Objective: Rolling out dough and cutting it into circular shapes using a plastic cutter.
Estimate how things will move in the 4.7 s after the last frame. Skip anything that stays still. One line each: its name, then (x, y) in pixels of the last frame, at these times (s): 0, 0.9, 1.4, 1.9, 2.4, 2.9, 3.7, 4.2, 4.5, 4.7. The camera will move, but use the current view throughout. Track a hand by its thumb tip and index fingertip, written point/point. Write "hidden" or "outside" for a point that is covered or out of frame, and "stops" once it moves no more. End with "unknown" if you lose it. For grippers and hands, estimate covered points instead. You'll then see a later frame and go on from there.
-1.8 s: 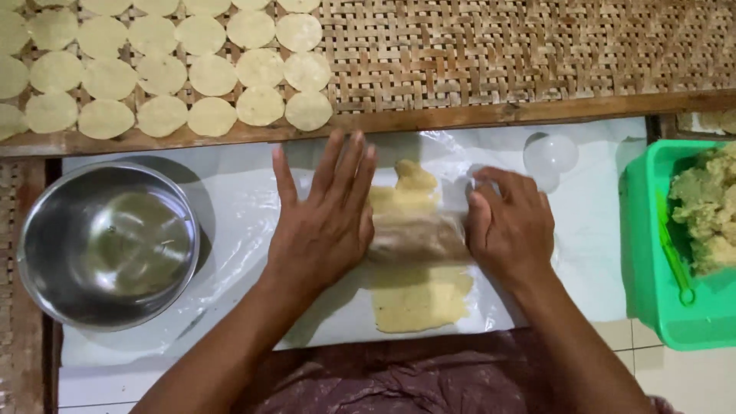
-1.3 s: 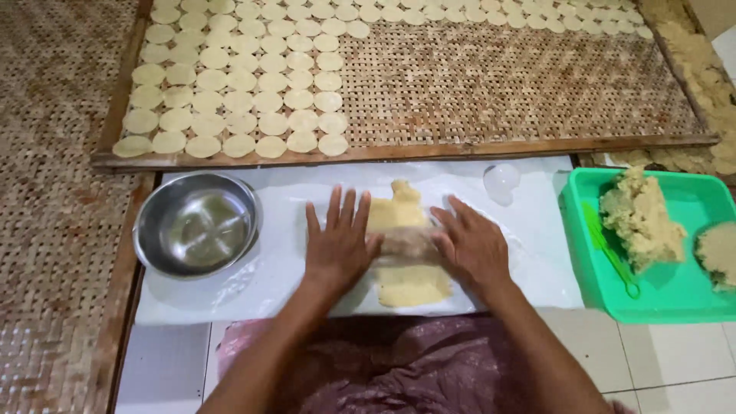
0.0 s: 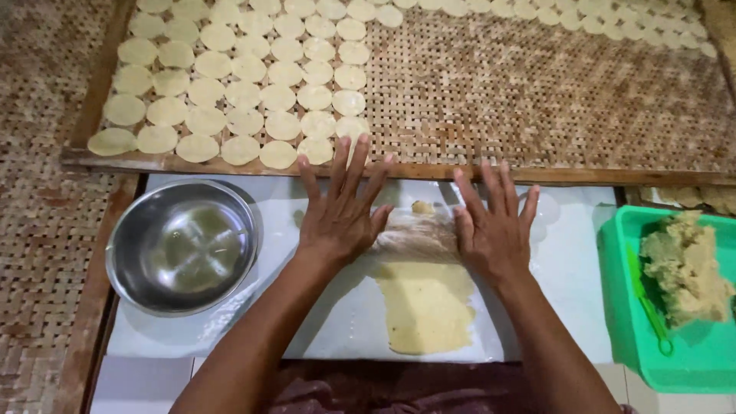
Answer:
plastic-wrapped wooden rolling pin: (416, 239) (410, 259) (410, 289) (416, 323) (415, 308) (415, 333) (439, 302) (421, 344) (423, 320) (423, 306)
left hand: (389, 209)/(389, 156) (382, 242)/(378, 190) (380, 310)/(355, 265) (370, 346)/(356, 313) (372, 279)/(364, 230) (373, 324)/(360, 275) (387, 329)/(389, 286) (405, 372)/(391, 303) (401, 308)/(393, 251) (393, 274)/(396, 224)
right hand: (460, 210)/(461, 172) (445, 240)/(453, 198) (459, 278)/(456, 251) (466, 333)/(460, 297) (428, 262)/(425, 225) (447, 301)/(435, 257) (479, 337)/(480, 287) (451, 357)/(470, 328) (475, 299)/(473, 296) (478, 275)/(475, 269)

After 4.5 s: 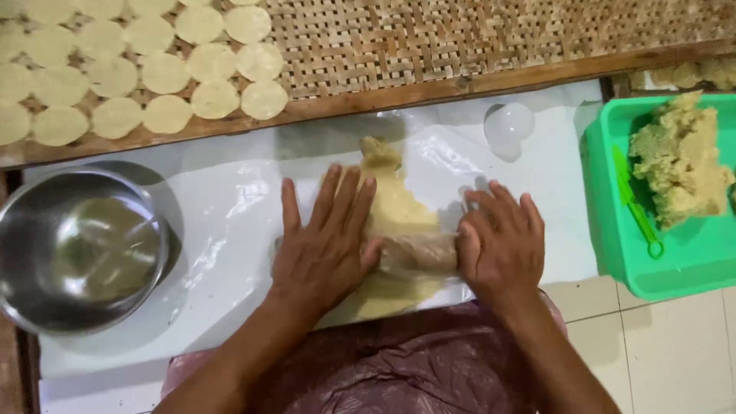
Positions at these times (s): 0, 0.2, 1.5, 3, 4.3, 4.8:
plastic-wrapped wooden rolling pin: (409, 254) (406, 232) (405, 225) (376, 233) (391, 284) (407, 323)
left hand: (384, 245)/(368, 181) (371, 208)/(368, 146) (363, 218)/(342, 155) (332, 217)/(294, 175) (331, 249)/(300, 209) (362, 308)/(326, 272)
right hand: (468, 224)/(465, 220) (470, 197)/(467, 190) (425, 205)/(442, 151) (419, 184)/(413, 150) (400, 205)/(387, 160) (429, 250)/(410, 213)

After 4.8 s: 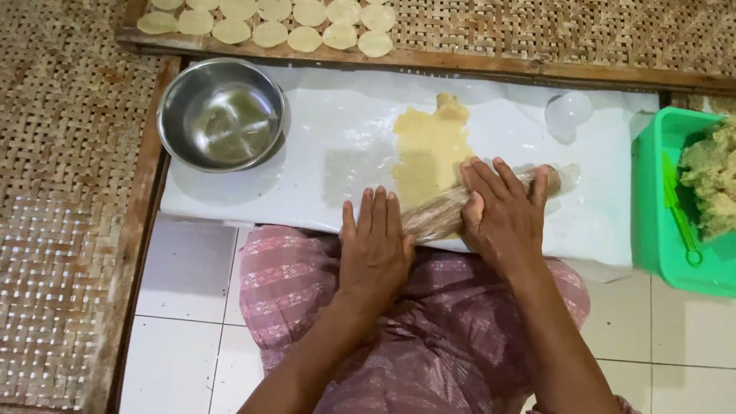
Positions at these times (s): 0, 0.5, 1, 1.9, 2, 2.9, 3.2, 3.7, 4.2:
plastic-wrapped wooden rolling pin: (451, 212) (461, 235) (488, 251) (717, 196) (720, 194) (629, 163) stops
translucent round plastic cutter: (568, 112) (568, 112) (568, 112) (568, 112) (568, 112) (568, 112) (586, 122) (430, 138) (432, 144)
left hand: (410, 238)/(389, 196) (415, 264)/(404, 216) (418, 238)/(437, 193) (382, 217)/(393, 183) (384, 215)/(394, 182) (392, 142)/(405, 133) (393, 123)/(412, 105) (384, 130)/(387, 125) (399, 143)/(398, 140)
right hand: (476, 199)/(465, 168) (495, 235)/(488, 198) (504, 258)/(509, 209) (639, 229)/(689, 201) (640, 224)/(688, 196) (592, 142)/(595, 111) (571, 136)/(583, 97) (430, 158)/(420, 113) (443, 162)/(423, 118)

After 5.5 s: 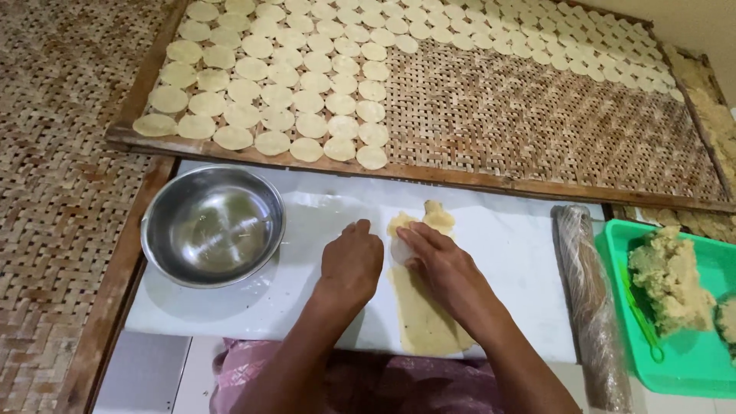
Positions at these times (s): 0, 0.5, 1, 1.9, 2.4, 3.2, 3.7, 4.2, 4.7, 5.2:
translucent round plastic cutter: (405, 247) (405, 246) (470, 234) (438, 243) (442, 245) (438, 242) (408, 280) stops
right hand: (411, 262)/(401, 227) (413, 259)/(404, 223) (472, 245)/(473, 210) (442, 257)/(435, 224) (447, 259)/(436, 227) (442, 261)/(435, 225) (414, 302)/(404, 261) stops

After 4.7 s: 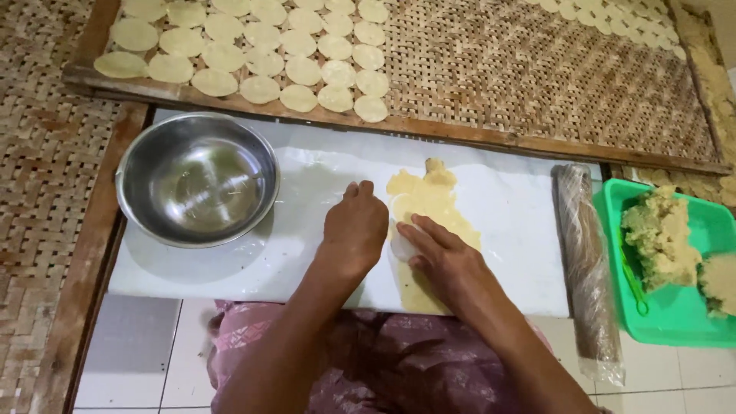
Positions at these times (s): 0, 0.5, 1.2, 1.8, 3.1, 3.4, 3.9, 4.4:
translucent round plastic cutter: (406, 245) (406, 245) (489, 236) (450, 237) (450, 238) (450, 240) (451, 236) (411, 243)
right hand: (415, 261)/(402, 225) (415, 263)/(403, 223) (489, 250)/(500, 208) (454, 260)/(450, 216) (450, 258)/(452, 217) (455, 263)/(446, 221) (451, 259)/(449, 217) (419, 264)/(413, 218)

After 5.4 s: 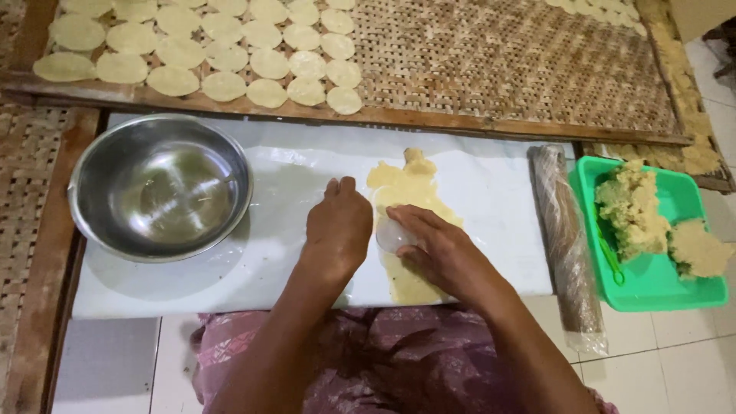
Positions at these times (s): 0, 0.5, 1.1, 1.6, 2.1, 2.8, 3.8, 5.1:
translucent round plastic cutter: (393, 235) (477, 226) (433, 232) (433, 232) (443, 229) (514, 242) (406, 269) (407, 266)
right hand: (403, 252)/(391, 209) (484, 242)/(485, 199) (440, 256)/(430, 211) (441, 252)/(429, 210) (442, 252)/(436, 207) (517, 262)/(531, 217) (419, 296)/(404, 249) (419, 290)/(401, 240)

